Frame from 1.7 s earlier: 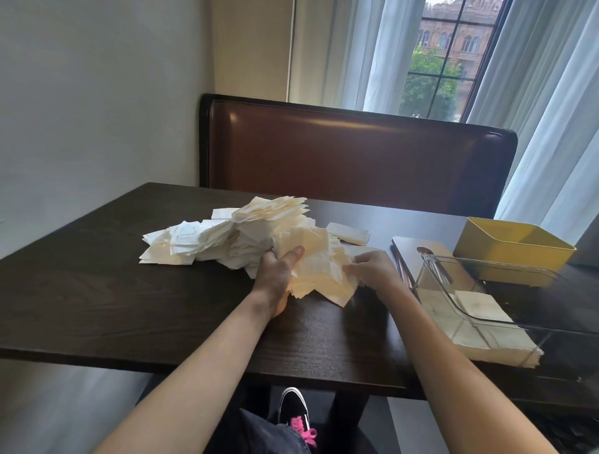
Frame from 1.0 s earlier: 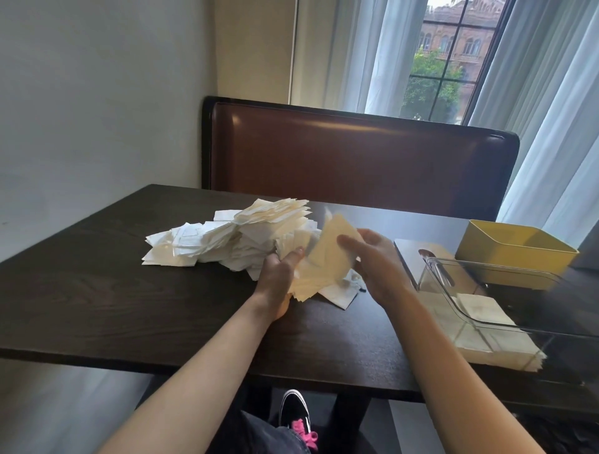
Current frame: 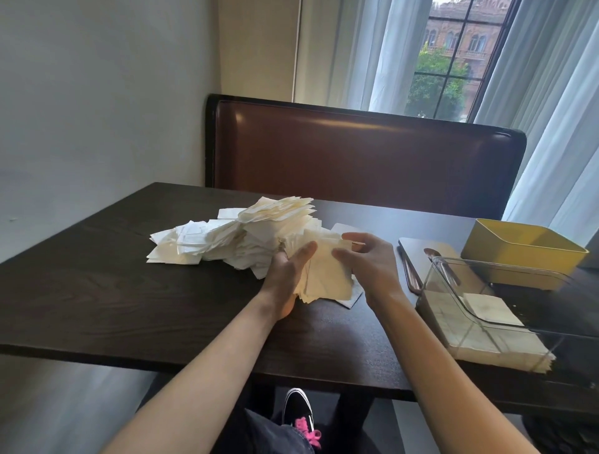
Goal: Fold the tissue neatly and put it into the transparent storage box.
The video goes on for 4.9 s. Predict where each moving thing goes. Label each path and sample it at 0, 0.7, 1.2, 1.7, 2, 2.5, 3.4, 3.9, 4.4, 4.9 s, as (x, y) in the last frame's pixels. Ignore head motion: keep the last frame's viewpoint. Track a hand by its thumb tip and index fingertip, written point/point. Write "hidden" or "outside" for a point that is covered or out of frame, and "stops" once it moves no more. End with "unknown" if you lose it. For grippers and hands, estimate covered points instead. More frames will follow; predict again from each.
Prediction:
thick stack of folded tissues: (323, 268) (314, 263) (309, 263) (314, 264) (316, 261) (315, 256) (352, 286) (353, 292) (354, 298) (349, 303)
left hand: (315, 242)/(318, 244) (307, 246)/(303, 242) (300, 245)/(292, 244) (304, 246)/(302, 245) (293, 232)/(301, 237) (311, 241)/(308, 233) (340, 282)/(335, 260) (333, 262)/(326, 255) (340, 257)/(342, 264) (323, 270)/(332, 260)
right hand: (334, 248)/(341, 235) (355, 243)/(355, 241) (340, 266)/(354, 279) (359, 231)/(357, 228) (337, 257)/(330, 250) (331, 255)/(330, 251) (360, 277)/(371, 262) (369, 257)/(375, 261) (367, 261)/(371, 262) (359, 264)/(364, 270)

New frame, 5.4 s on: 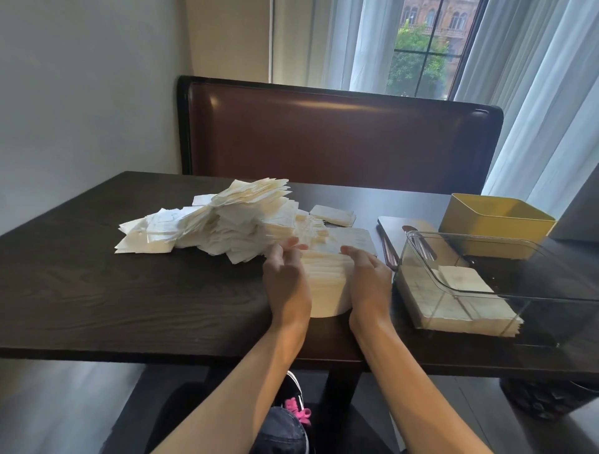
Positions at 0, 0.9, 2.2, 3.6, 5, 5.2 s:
thick stack of folded tissues: (328, 284) (332, 269) (338, 283) (332, 258) (303, 262) (311, 258)
left hand: (296, 246)/(304, 235) (315, 227)/(323, 238) (311, 242)/(317, 239) (338, 256)/(337, 252) (286, 232)/(305, 240) (284, 231)/(319, 239)
right hand: (350, 249)/(338, 247) (336, 272)/(339, 248) (353, 243)/(344, 248) (350, 220)/(349, 222) (340, 224)/(343, 210) (321, 257)/(322, 238)

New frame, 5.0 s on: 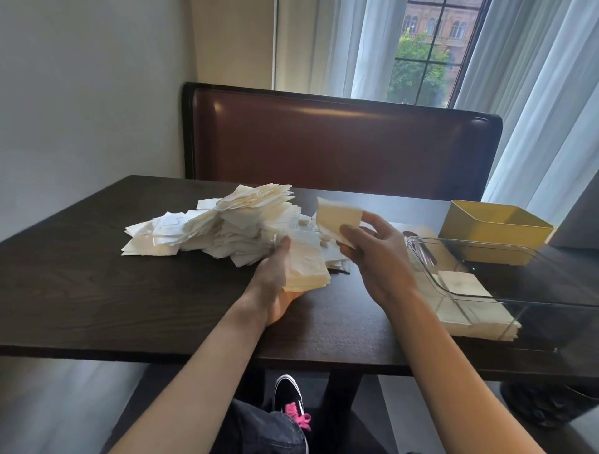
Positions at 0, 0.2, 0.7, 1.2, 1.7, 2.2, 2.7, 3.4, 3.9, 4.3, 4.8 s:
thick stack of folded tissues: (305, 266) (314, 262) (318, 248) (338, 276) (343, 276) (342, 283) (333, 268) (323, 273) (314, 268) (306, 267) (303, 271)
left hand: (289, 236)/(308, 245) (288, 235)/(321, 243) (314, 242)/(318, 234) (328, 271)/(325, 244) (317, 243)/(319, 240) (320, 240)/(320, 242) (298, 222)/(308, 233) (322, 259)/(315, 247) (306, 252)/(301, 247) (299, 249)/(294, 247) (277, 230)/(281, 255)
right hand: (342, 229)/(345, 215) (323, 261)/(324, 242) (326, 259)/(327, 257) (353, 257)/(357, 245) (366, 250)/(362, 241) (365, 242)/(358, 242) (338, 268)/(336, 253) (355, 262)/(353, 259) (366, 241)/(361, 238) (332, 261)/(335, 257) (361, 216)/(360, 208)

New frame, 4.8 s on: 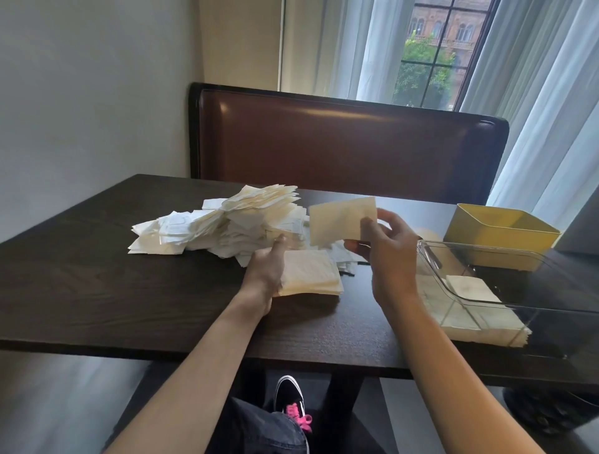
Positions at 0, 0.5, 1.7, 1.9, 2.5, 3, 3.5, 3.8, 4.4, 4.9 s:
thick stack of folded tissues: (308, 272) (308, 268) (332, 281) (332, 283) (332, 263) (400, 224) (459, 216) (448, 221) (427, 230) (418, 223)
left hand: (282, 231)/(286, 255) (299, 232)/(301, 257) (318, 239)/(319, 242) (314, 242)/(316, 246) (294, 215)/(315, 231) (393, 202)/(389, 215) (422, 192)/(428, 213) (435, 214)/(431, 220) (406, 211)/(418, 216) (396, 192)/(413, 206)
right hand: (367, 218)/(366, 211) (327, 263)/(327, 257) (351, 240)/(348, 244) (355, 236)/(345, 247) (350, 227)/(340, 250) (432, 187)/(416, 215) (489, 190)/(487, 207) (478, 201)/(470, 214) (457, 199)/(446, 210) (433, 215)/(425, 209)

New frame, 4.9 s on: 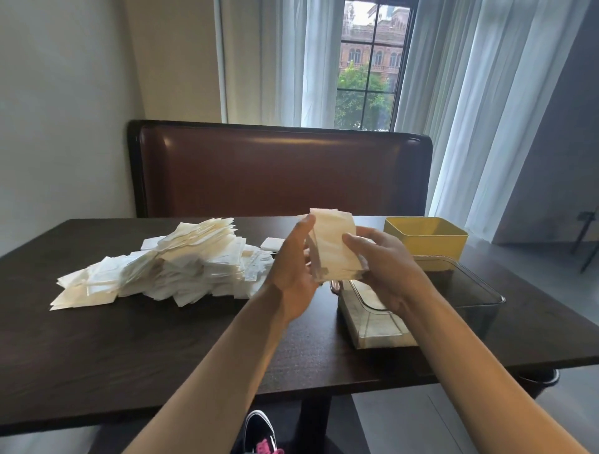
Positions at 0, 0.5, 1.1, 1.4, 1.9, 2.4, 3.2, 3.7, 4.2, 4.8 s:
thick stack of folded tissues: (334, 244) (324, 256) (324, 264) (325, 267) (315, 257) (355, 228) (452, 288) (445, 313) stops
left hand: (310, 219)/(330, 229) (306, 230)/(323, 239) (307, 239)/(319, 250) (307, 232)/(325, 253) (299, 233)/(310, 244) (343, 211)/(344, 221) (452, 283)/(429, 275) (420, 284)/(420, 287) (454, 258)/(425, 255) (417, 208)/(425, 230)
right hand: (344, 236)/(339, 231) (330, 238)/(322, 235) (344, 235)/(347, 238) (347, 234)/(343, 226) (343, 225)/(338, 229) (367, 236)/(354, 243) (475, 242)/(452, 257) (467, 248)/(450, 260) (471, 244)/(453, 255) (484, 214)/(458, 218)

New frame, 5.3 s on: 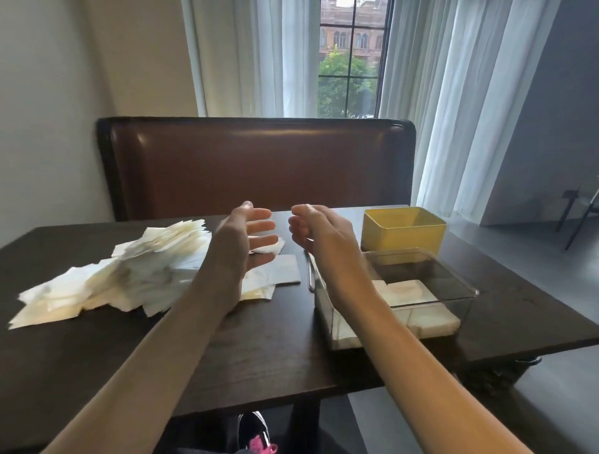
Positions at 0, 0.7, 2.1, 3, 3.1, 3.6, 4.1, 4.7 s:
thin bunch of white tissues: (276, 270) (263, 271) (238, 264) (223, 264) (224, 265) (225, 266) (221, 265) (203, 262)
small stack of folded tissues: (271, 246) (271, 246) (271, 246) (271, 246) (267, 254) (256, 225) (213, 258) (193, 256)
left hand: (245, 204)/(274, 216) (214, 233)/(239, 241) (218, 250)/(224, 250) (197, 242)/(224, 243) (196, 244)/(224, 245) (196, 242)/(224, 245) (207, 244)/(231, 247) (188, 241)/(204, 239)
right hand: (301, 205)/(286, 213) (270, 261)/(273, 262) (250, 244)/(242, 245) (270, 251)/(275, 251) (269, 255)/(276, 250) (254, 218)/(257, 217) (223, 251)/(211, 260) (238, 272)/(242, 271)

